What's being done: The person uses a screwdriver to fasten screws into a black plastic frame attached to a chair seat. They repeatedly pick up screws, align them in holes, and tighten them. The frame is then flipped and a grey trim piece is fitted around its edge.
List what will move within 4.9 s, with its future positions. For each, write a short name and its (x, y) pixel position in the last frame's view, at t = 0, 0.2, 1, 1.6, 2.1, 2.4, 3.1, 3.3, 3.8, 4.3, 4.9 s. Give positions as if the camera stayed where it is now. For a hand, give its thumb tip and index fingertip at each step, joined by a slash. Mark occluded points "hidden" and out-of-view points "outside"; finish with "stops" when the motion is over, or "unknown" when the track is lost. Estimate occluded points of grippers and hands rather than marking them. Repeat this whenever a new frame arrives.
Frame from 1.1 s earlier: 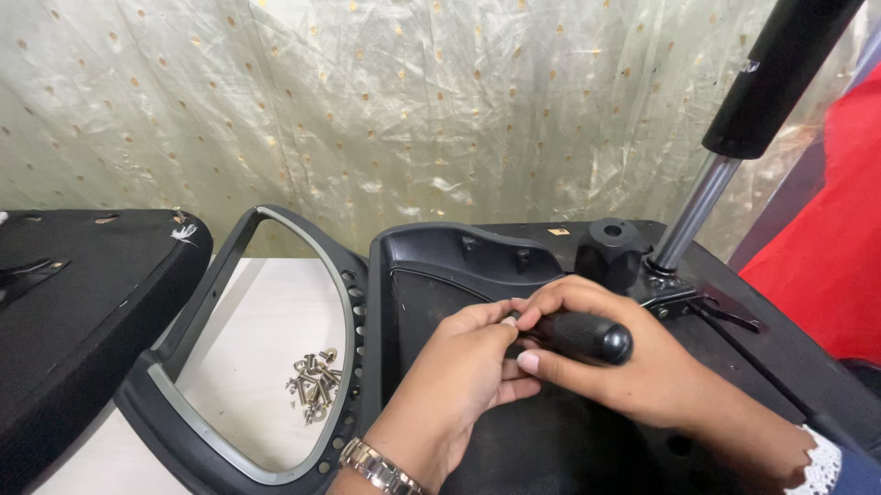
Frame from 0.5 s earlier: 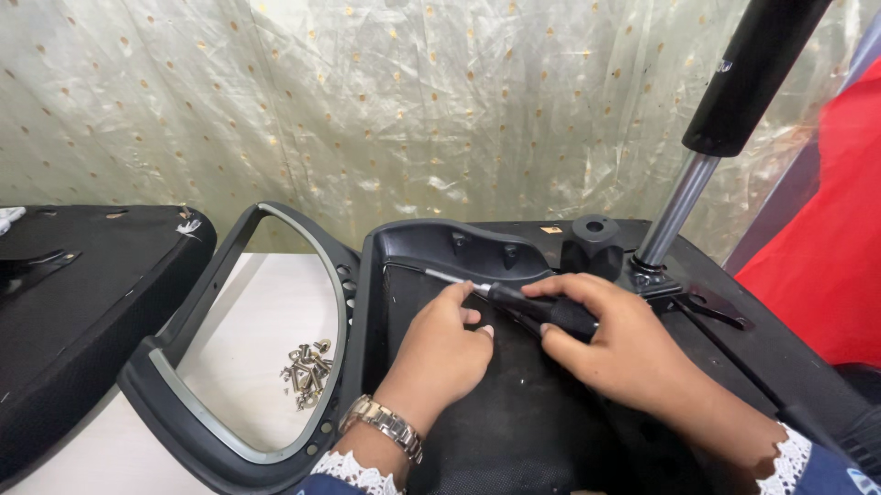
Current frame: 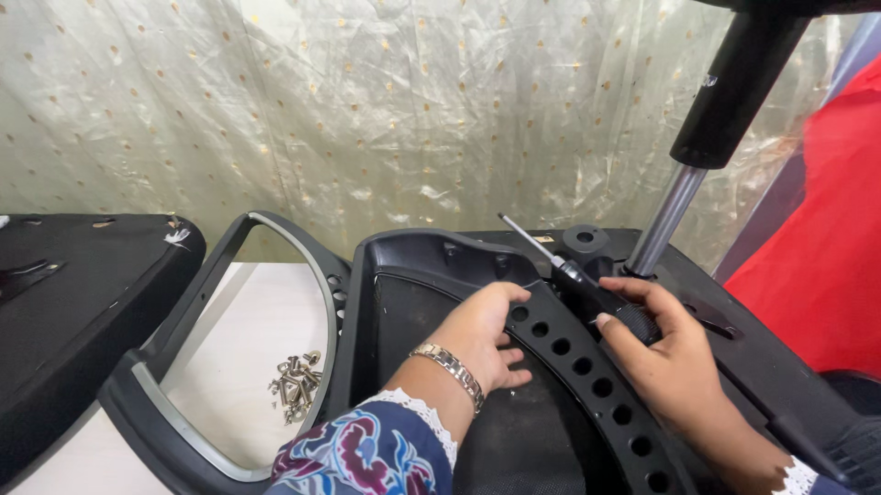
black-handled screwdriver: (581, 283) (579, 292) (587, 295) (544, 333) (533, 311) (527, 297) (511, 264) stops
black plastic armrest frame: (496, 344) (496, 342) (475, 318) (459, 264) (478, 237) (430, 242) (395, 343) (401, 344) (388, 346) (392, 345) (393, 340)
curved grey trim strip: hidden hidden hidden hidden hidden (535, 311) (363, 400) (364, 404) (355, 399) (354, 391) (351, 391)
left hand: (524, 294)/(511, 313) (536, 303)/(539, 316) (516, 226)/(521, 245) (490, 109)/(494, 133) (439, 35)/(466, 63) (330, 49)/(391, 73) (286, 293)/(288, 307) (345, 282)/(309, 247) (488, 344)/(478, 338) (491, 341)/(473, 340) (498, 349)/(491, 352)
right hand: (601, 321)/(604, 286) (598, 324)/(601, 293) (565, 304)/(564, 281) (531, 353)/(528, 326) (469, 337)/(475, 354) (514, 297)/(496, 306) (483, 326)/(529, 271) (485, 328)/(529, 273) (489, 320)/(527, 272) (497, 322)/(512, 279) (518, 323)/(489, 293)

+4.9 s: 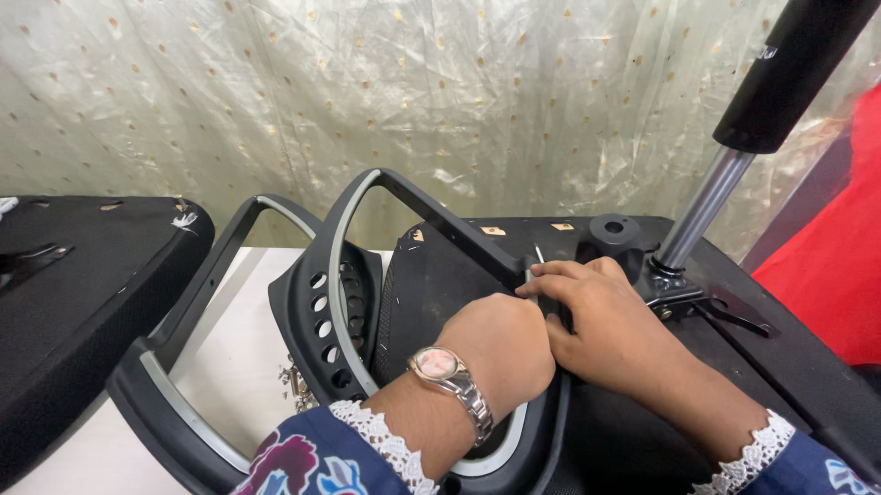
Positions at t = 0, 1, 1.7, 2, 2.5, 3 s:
curved grey trim strip: (372, 389) (357, 364) (403, 397) (402, 392) (396, 384) (400, 374)
left hand: (527, 349)/(519, 351) (524, 349)/(509, 363) (537, 304)/(535, 335) (545, 312)/(521, 337) (356, 275)/(357, 261) (333, 208)/(335, 185)
right hand: (550, 322)/(518, 289) (533, 313)/(526, 290) (534, 281)/(531, 243) (535, 274)/(534, 245) (532, 270)/(533, 248) (545, 272)/(542, 247)

